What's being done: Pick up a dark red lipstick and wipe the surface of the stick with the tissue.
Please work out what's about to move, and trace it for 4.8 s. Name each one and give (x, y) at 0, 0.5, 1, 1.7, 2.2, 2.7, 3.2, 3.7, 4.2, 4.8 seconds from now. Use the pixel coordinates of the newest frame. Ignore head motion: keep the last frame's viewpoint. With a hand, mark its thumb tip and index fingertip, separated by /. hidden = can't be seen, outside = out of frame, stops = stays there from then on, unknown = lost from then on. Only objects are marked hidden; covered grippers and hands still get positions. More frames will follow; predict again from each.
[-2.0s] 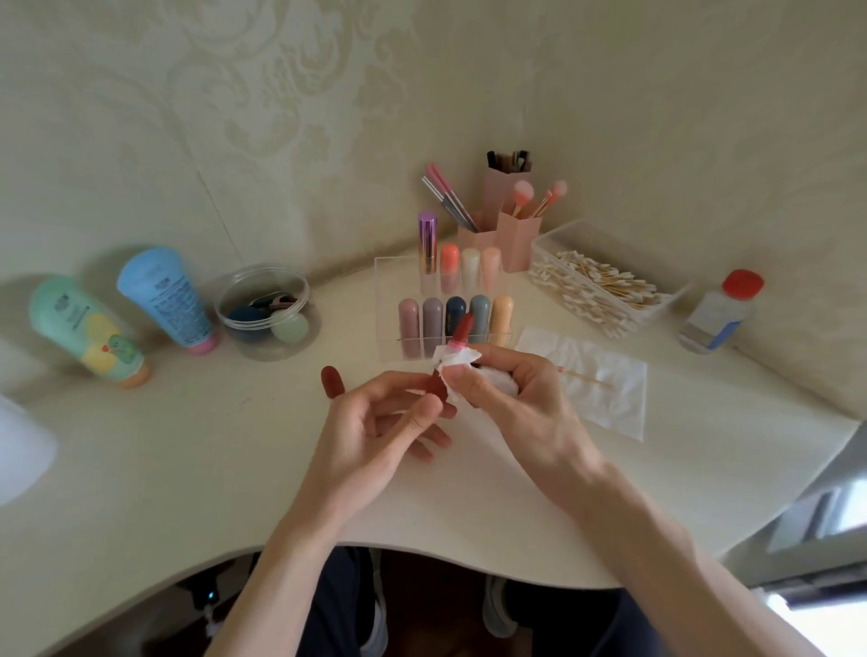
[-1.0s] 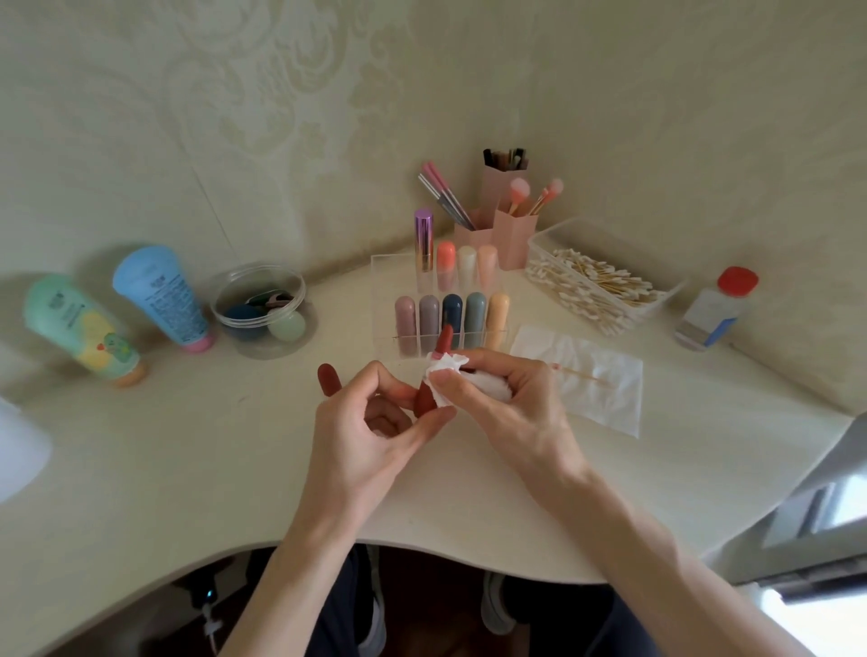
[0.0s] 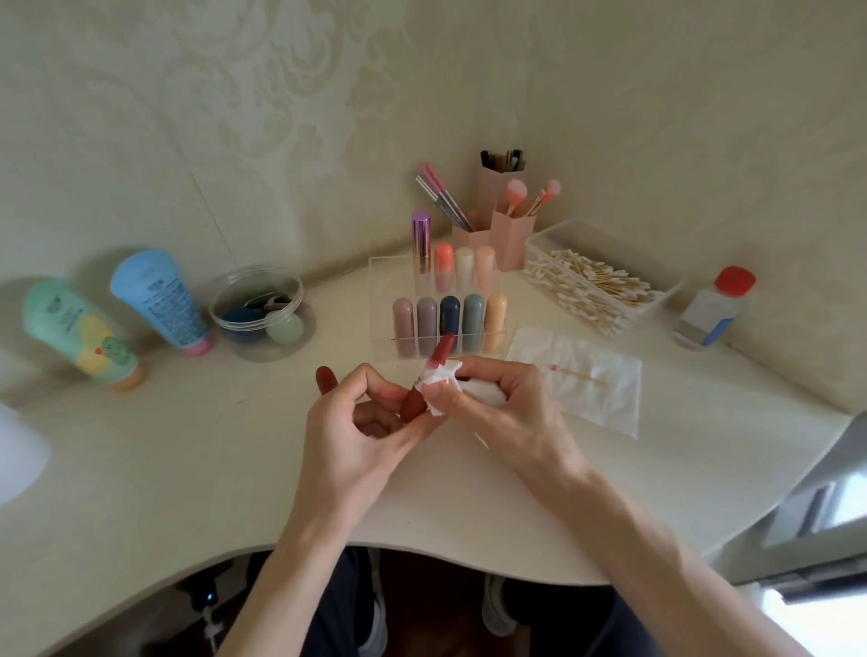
dark red lipstick: (428, 375) (442, 368) (440, 368) (442, 367) (442, 368) (445, 366) (442, 374) (435, 377) (424, 371) (388, 359)
left hand: (449, 410)/(402, 417) (435, 411)/(428, 404) (440, 413)/(430, 406) (439, 413)/(432, 403) (427, 397)/(434, 398) (432, 407)/(434, 403) (446, 418)/(425, 412) (442, 420)/(431, 413) (430, 405)/(414, 405) (400, 388)/(398, 375)
right hand: (433, 386)/(432, 401) (443, 383)/(438, 394) (440, 382)/(437, 393) (441, 376)/(439, 395) (442, 374)/(437, 389) (442, 378)/(444, 403) (445, 376)/(437, 386) (447, 379)/(439, 392) (451, 377)/(450, 384) (450, 392)/(450, 382)

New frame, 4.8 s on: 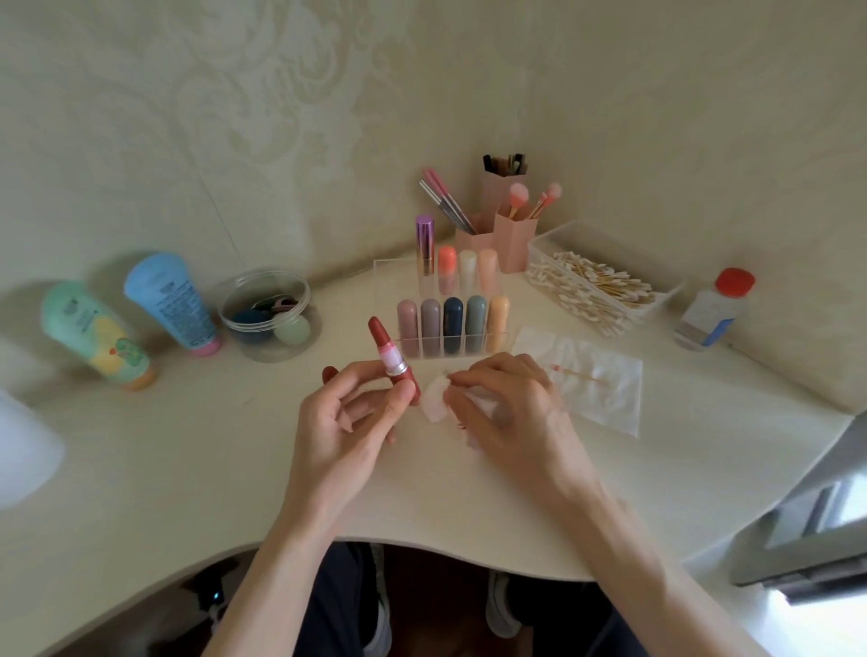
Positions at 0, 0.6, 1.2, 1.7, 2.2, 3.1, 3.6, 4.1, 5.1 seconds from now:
dark red lipstick cap: (329, 374) (329, 374) (329, 374) (329, 374) (330, 380) (401, 397) (409, 399) (422, 392) (415, 390)
crumpled white tissue: (454, 400) (473, 400) (469, 402) (472, 401) (454, 421) (454, 422) (469, 415) (480, 400) (473, 404)
left hand: (404, 387)/(403, 375) (415, 382)/(405, 379) (416, 376)/(401, 371) (421, 381)/(400, 372) (348, 379)/(332, 362) (399, 403)/(398, 394) (396, 399)/(413, 393) (416, 391)/(418, 365) (404, 395)/(422, 387)
right hand: (454, 392)/(453, 382) (488, 392)/(476, 384) (447, 409)/(456, 388) (451, 410)/(452, 388) (439, 415)/(445, 412) (425, 418)/(426, 400) (428, 414)/(424, 406) (445, 401)/(445, 401) (441, 406)/(437, 400)

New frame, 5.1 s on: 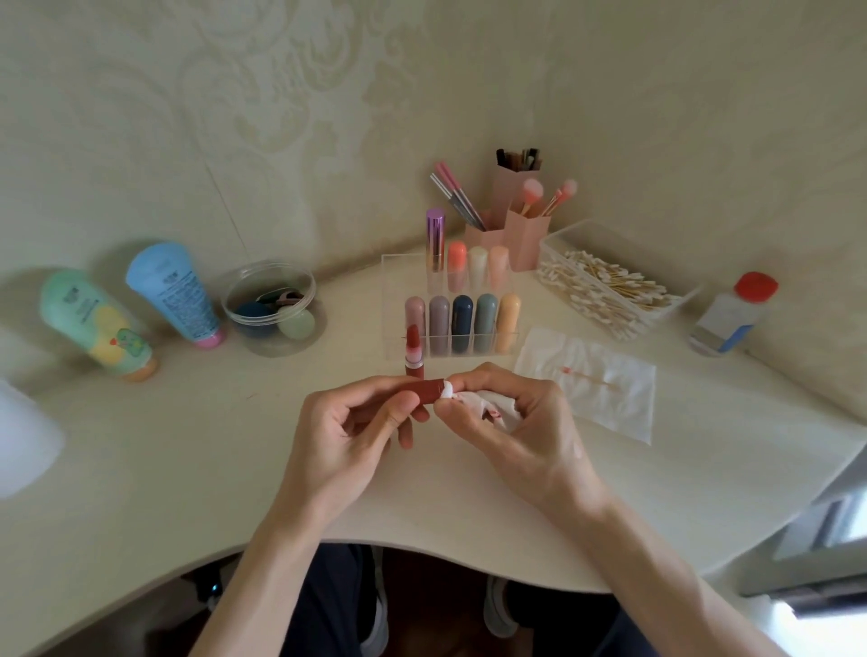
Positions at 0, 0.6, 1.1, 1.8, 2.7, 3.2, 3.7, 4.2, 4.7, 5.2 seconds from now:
crumpled white tissue: (482, 406) (487, 402) (483, 408) (487, 412) (488, 408) (487, 407) (488, 409) (488, 412) (494, 394) (464, 382)
left hand: (411, 395)/(430, 387) (401, 388)/(420, 383) (405, 392)/(417, 374) (412, 380)/(429, 385) (423, 404)/(424, 388) (422, 403)/(425, 387) (424, 400)/(429, 388) (418, 392)/(433, 391) (413, 398)/(422, 384) (410, 399)/(425, 384)
right hand: (448, 407)/(445, 402) (455, 397)/(451, 391) (447, 405)/(438, 393) (445, 407)/(443, 402) (447, 406)/(445, 403) (447, 406)/(443, 402) (447, 407)/(444, 401) (445, 408)/(444, 403) (462, 388)/(458, 389) (476, 383)/(450, 367)

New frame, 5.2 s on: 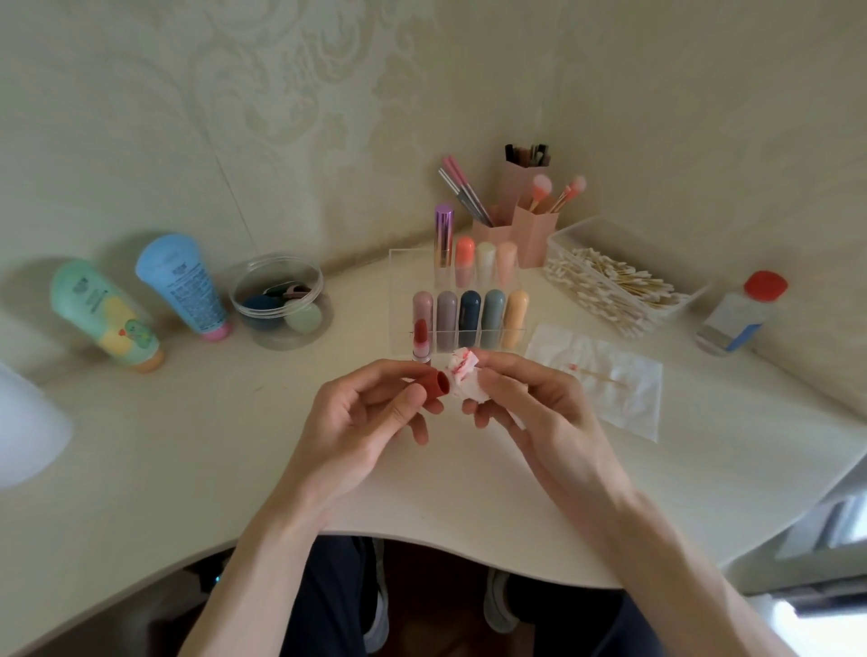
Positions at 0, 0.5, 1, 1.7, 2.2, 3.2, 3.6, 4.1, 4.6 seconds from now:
crumpled white tissue: (473, 377) (474, 399) (487, 394) (473, 435) (481, 403) (485, 403) stops
left hand: (419, 393)/(433, 379) (412, 383)/(430, 376) (424, 394)/(432, 377) (425, 397)/(431, 382) (427, 396)/(428, 375) (430, 399)/(426, 378) (430, 406)/(423, 384) stops
right hand: (485, 378)/(459, 362) (474, 394)/(464, 368) (462, 395)/(484, 362) (458, 400)/(459, 393) (450, 397)/(447, 388) (453, 408)/(453, 393) (448, 409)/(446, 397) (457, 397)/(452, 400) (454, 408)/(452, 402)

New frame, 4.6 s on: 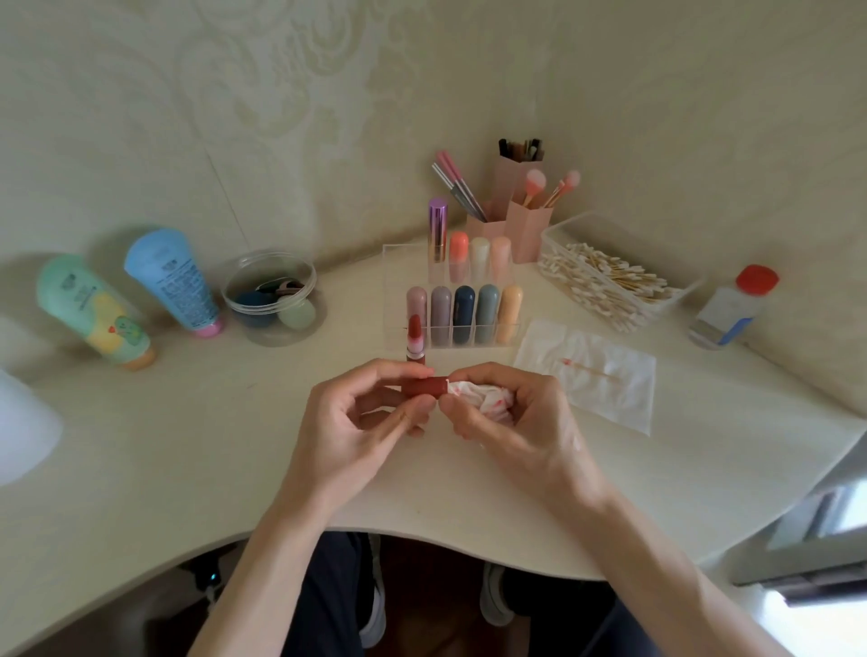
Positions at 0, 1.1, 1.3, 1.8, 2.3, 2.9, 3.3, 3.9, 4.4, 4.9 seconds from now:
dark red lipstick cap: (425, 387) (425, 394) (416, 386) (406, 368) (412, 377) (415, 379) (417, 381) (409, 373) (413, 380) (416, 388)
stained cotton swab: (591, 370) (591, 370) (591, 370) (591, 370) (592, 368) (593, 366) (568, 360) (458, 365) (458, 376) (462, 383)
left hand: (430, 402)/(427, 369) (430, 410)/(429, 388) (421, 402)/(417, 375) (397, 370)/(405, 365) (417, 390)/(417, 370) (421, 393)/(422, 375) (421, 393)/(425, 376) (412, 382)/(416, 364) (414, 390)/(421, 373) (420, 396)/(425, 380)
right hand: (448, 403)/(446, 397) (451, 405)/(449, 403) (460, 388)/(452, 391) (461, 405)/(457, 390) (515, 370)/(503, 359) (594, 370)/(601, 369) (573, 357)/(572, 359) (472, 368)/(463, 366) (463, 368)/(458, 370) (464, 367)/(458, 377)

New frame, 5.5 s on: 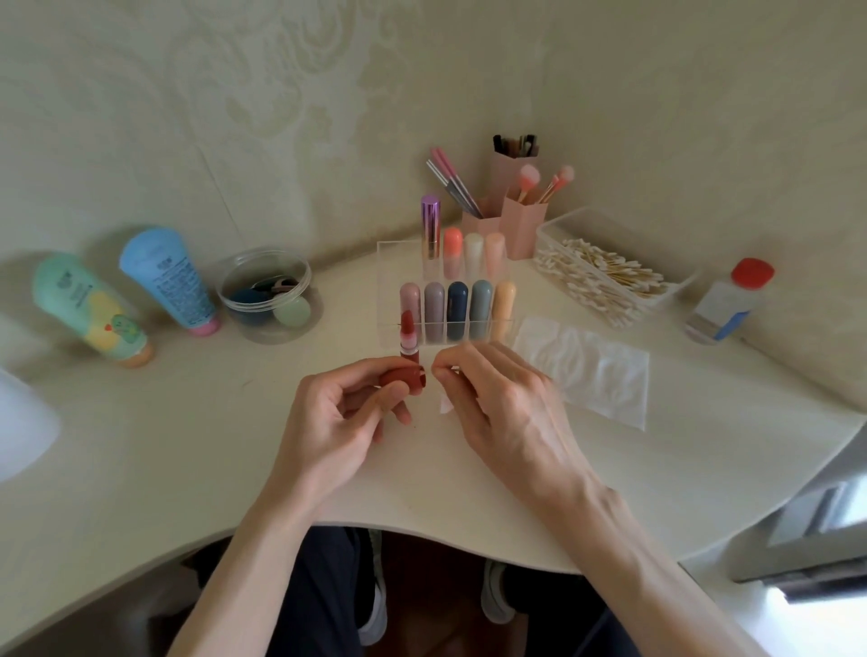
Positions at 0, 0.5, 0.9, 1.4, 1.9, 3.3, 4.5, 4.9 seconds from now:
dark red lipstick: (409, 340) (409, 340) (409, 340) (409, 340) (409, 340) (422, 344) (417, 356) (416, 360)
dark red lipstick cap: (402, 379) (401, 379) (402, 381) (387, 372) (312, 365) stops
stained cotton swab: (444, 370) (445, 372) (447, 374) (466, 359) (468, 354) (461, 354) (450, 363) (448, 366)
left hand: (405, 384)/(414, 373) (402, 386)/(412, 371) (402, 390)/(414, 373) (394, 377)/(396, 369) (325, 375)/(325, 361) (425, 379)/(432, 369) (429, 384)/(434, 365) (433, 387)/(435, 364)
right hand: (451, 359)/(449, 369) (452, 358)/(451, 374) (461, 360)/(457, 376) (479, 355)/(476, 365) (480, 356)/(479, 364) (472, 353)/(469, 355) (465, 358)/(462, 364) (459, 361)/(456, 365)

